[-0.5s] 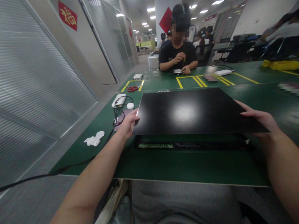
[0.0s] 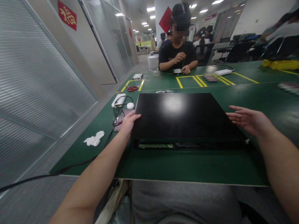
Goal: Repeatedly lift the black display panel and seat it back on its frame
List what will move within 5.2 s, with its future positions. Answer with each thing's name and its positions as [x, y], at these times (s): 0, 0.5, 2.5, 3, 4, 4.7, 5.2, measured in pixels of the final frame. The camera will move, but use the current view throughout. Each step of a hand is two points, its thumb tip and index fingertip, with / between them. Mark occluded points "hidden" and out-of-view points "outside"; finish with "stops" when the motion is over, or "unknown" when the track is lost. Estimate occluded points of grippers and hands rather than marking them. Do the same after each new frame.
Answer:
black display panel: [181, 115] [184, 118] [185, 120] stops
left hand: [142, 116]/[140, 111] [147, 118]/[145, 114] [150, 121]/[146, 114] [149, 121]/[144, 111] [148, 122]/[147, 115] stops
right hand: [234, 114]/[229, 108] [236, 115]/[232, 109] [231, 114]/[226, 112] [231, 115]/[226, 114] [228, 115]/[226, 116] stops

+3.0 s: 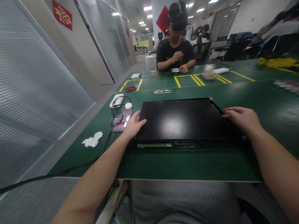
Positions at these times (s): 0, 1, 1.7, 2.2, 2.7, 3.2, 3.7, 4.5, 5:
left hand: [147, 121]/[143, 111] [147, 122]/[145, 115] [147, 121]/[145, 114] [147, 121]/[145, 115] [144, 120]/[143, 114] [145, 120]/[142, 114] [145, 123]/[143, 118] [144, 123]/[144, 119] [142, 122]/[141, 114]

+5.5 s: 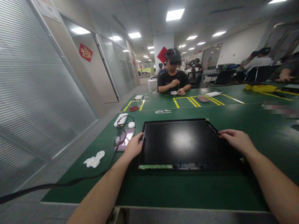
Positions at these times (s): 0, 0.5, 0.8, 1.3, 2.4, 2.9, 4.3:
black display panel: [182, 141] [182, 139] [182, 138] [181, 138] [181, 136] [180, 137] [183, 132]
left hand: [141, 141]/[144, 134] [144, 138]/[141, 127] [143, 137]/[141, 129] [143, 136]/[140, 130] [146, 136]/[143, 129] [147, 138]/[145, 131] [146, 140]/[147, 124]

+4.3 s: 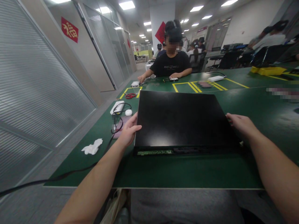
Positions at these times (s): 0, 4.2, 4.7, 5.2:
black display panel: [182, 119] [246, 106] stops
left hand: [143, 127]/[144, 111] [152, 131]/[152, 127] stops
right hand: [226, 115]/[224, 119] [265, 116]/[252, 111] unknown

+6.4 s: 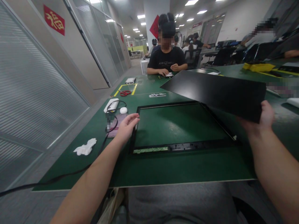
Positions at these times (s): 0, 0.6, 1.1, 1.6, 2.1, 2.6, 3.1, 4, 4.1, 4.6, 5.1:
black display panel: [214, 108] [182, 118] [178, 119] [173, 120] [170, 121] [170, 121] [174, 121] [176, 122] stops
left hand: [139, 119]/[138, 116] [136, 117]/[136, 114] [133, 116]/[133, 113] unknown

